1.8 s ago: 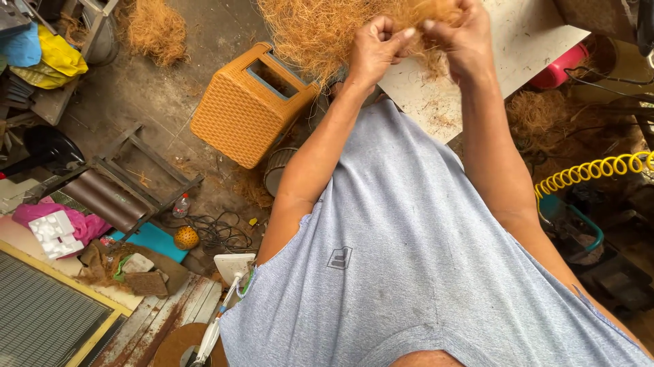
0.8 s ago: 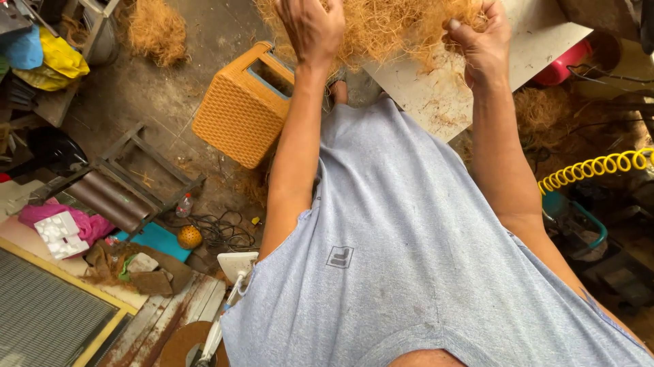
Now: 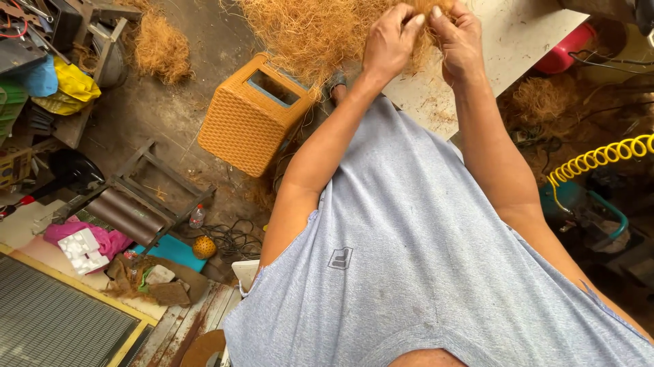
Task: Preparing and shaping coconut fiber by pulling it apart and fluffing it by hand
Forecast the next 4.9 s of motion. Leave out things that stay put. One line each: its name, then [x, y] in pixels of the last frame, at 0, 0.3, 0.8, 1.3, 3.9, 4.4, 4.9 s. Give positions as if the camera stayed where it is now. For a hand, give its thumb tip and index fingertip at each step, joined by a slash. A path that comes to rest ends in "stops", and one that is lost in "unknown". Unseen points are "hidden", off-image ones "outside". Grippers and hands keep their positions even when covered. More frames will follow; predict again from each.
tuft of coconut fiber: [427, 18] [436, 22] [424, 22] [423, 25] hidden [451, 13] hidden
left hand: [419, 19]/[414, 18] [393, 26]/[389, 35] [404, 42]/[398, 45] [398, 29]/[392, 23] [430, 43]/outside [432, 32]/outside [421, 27]/outside
right hand: [431, 12]/[428, 7] [461, 3]/outside [418, 23]/[430, 13] [421, 19]/outside unknown

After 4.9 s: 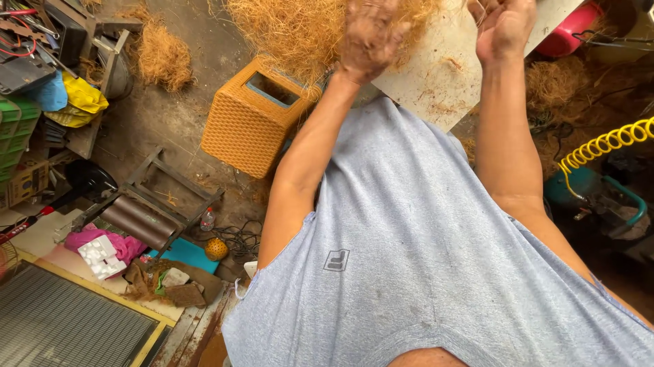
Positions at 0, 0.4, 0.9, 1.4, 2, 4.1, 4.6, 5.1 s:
tuft of coconut fiber: hidden [425, 38] [431, 95] [532, 93] [437, 12] [383, 52] [382, 113] [315, 53]
left hand: [407, 24]/outside [422, 19]/outside [424, 21]/outside [426, 19]/outside [415, 15]/[417, 17] [393, 61]/[388, 46] [388, 113]/[387, 106] [317, 59]/[316, 53]
right hand: outside [412, 42]/[445, 18] [445, 100]/[447, 100] [541, 103]/[520, 108] [444, 18]/[459, 27] unknown

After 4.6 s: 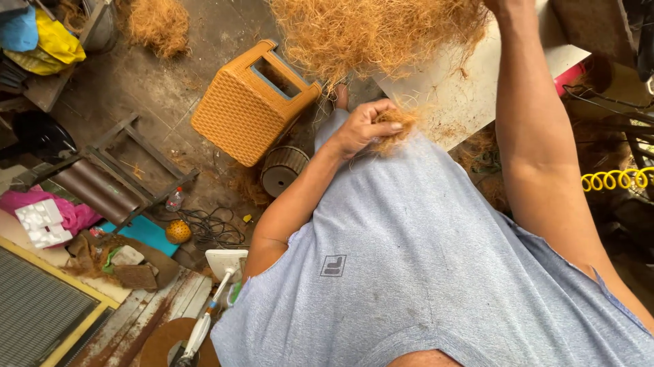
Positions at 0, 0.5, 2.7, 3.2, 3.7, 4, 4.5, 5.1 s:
tuft of coconut fiber: [394, 126] [346, 55] outside [301, 6] [325, 7] [341, 0] [371, 8] outside
left hand: [401, 127]/[400, 120] [348, 61]/[346, 55] outside outside outside outside outside outside

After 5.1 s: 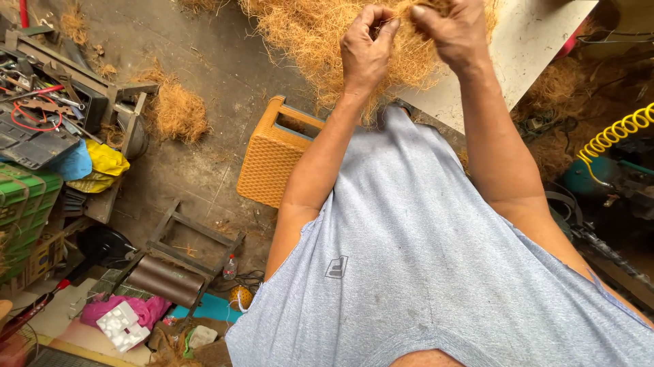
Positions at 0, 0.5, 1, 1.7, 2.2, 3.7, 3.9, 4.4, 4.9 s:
tuft of coconut fiber: [411, 12] [426, 11] [426, 6] [456, 13] [437, 7] [554, 26] [565, 14] outside [617, 32]
left hand: [395, 19]/[393, 19] [404, 11]/outside outside/[403, 2] [412, 9]/[414, 13] outside [532, 7]/[530, 7] [551, 11]/[550, 10] [537, 42]/[539, 44] [576, 53]/[565, 25]
right hand: [411, 5]/[419, 15] outside/[429, 11] [416, 5]/[424, 2] [462, 5]/[469, 11] outside [581, 12]/[586, 14] [572, 18]/[575, 21] outside [617, 27]/[629, 28]

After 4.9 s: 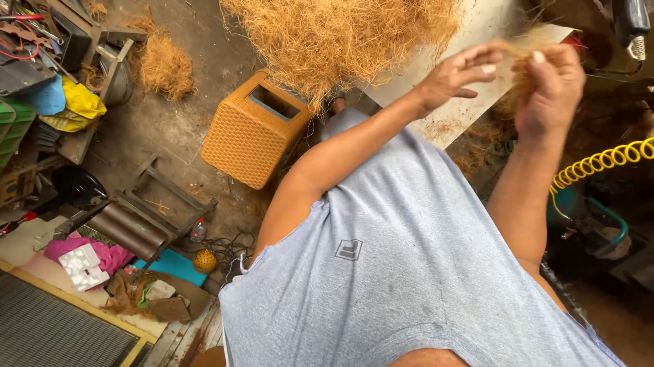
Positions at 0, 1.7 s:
tuft of coconut fiber: [529, 59] outside
left hand: [493, 74]/[497, 44] outside
right hand: [531, 53]/[539, 57] outside

